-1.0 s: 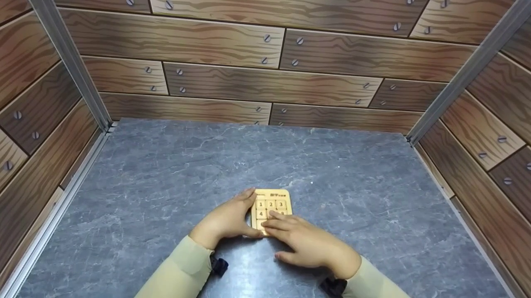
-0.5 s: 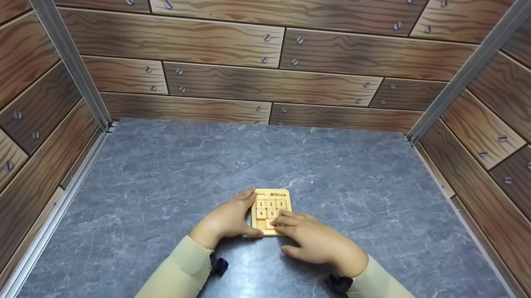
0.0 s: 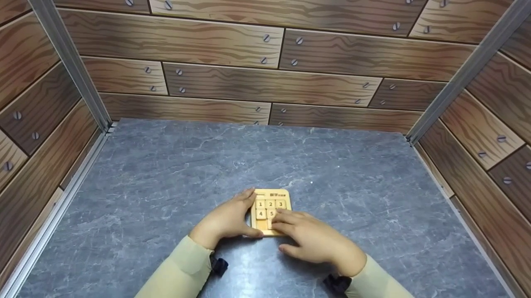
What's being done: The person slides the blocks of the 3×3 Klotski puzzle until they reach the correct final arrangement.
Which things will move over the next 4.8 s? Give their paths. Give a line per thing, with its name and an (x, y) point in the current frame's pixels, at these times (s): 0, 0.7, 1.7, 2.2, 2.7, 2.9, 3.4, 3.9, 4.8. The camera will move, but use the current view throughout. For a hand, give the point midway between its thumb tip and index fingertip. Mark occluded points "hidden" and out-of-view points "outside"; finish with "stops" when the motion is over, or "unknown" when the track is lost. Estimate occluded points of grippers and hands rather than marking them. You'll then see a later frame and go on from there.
wooden number 4 tile: (261, 214) (261, 224) stops
wooden number 6 tile: (272, 224) hidden hidden (272, 223) (272, 213) stops
wooden number 7 tile: hidden hidden hidden hidden (283, 224) (282, 224) (272, 224) stops
right hand: (282, 237) (276, 242) (277, 240) (285, 239) (289, 233) (291, 238) (285, 242) (291, 231) (282, 230)

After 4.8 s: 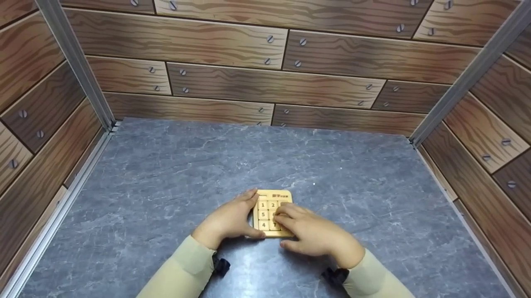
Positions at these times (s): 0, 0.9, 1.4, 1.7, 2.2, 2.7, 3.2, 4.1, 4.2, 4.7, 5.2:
wooden number 7 tile: (275, 225) (275, 225) (275, 225) (275, 225) hidden hidden hidden (264, 225) stops
right hand: (284, 231) (279, 230) (282, 230) (284, 230) (277, 239) (276, 237) (278, 231) (279, 244) (277, 244) (298, 237) (292, 241)

